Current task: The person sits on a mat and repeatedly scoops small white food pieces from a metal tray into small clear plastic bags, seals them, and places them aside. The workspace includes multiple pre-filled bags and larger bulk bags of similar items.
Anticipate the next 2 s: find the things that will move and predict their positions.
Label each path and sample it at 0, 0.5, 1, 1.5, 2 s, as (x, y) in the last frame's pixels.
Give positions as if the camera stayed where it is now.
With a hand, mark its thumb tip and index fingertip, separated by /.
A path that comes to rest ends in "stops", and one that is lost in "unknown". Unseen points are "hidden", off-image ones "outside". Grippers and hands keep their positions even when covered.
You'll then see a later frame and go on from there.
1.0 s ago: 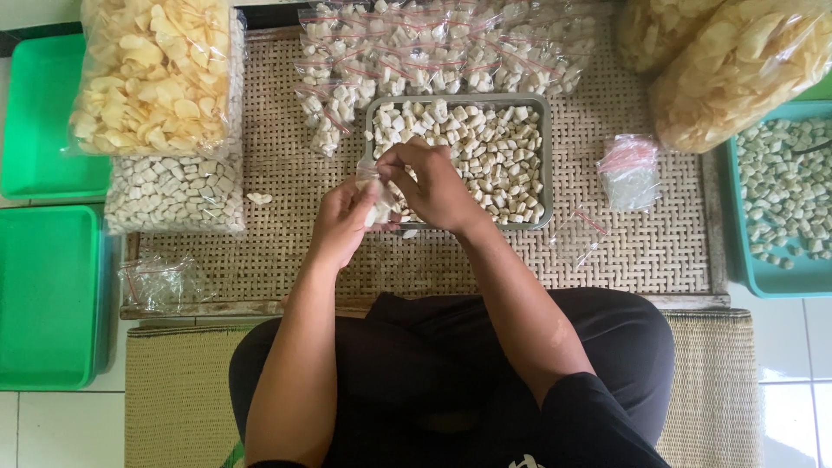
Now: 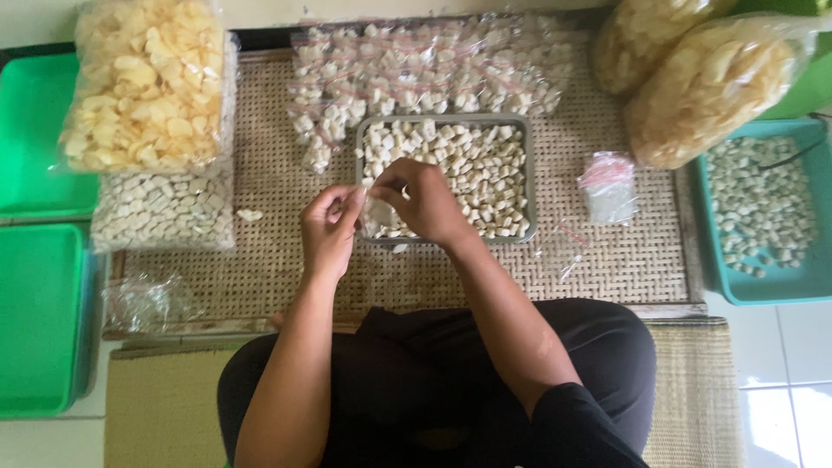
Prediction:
small clear zip bag of white food pieces: (377, 211) (378, 217) (388, 197) (566, 127) (534, 104)
left hand: (362, 194)/(359, 191) (371, 199)/(364, 197) (363, 193)/(362, 191) (392, 207)/(387, 204) (395, 212)/(393, 206)
right hand: (373, 195)/(373, 189) (379, 194)/(375, 192) (410, 188)/(403, 185) (591, 123)/(575, 122) (549, 101)/(548, 102)

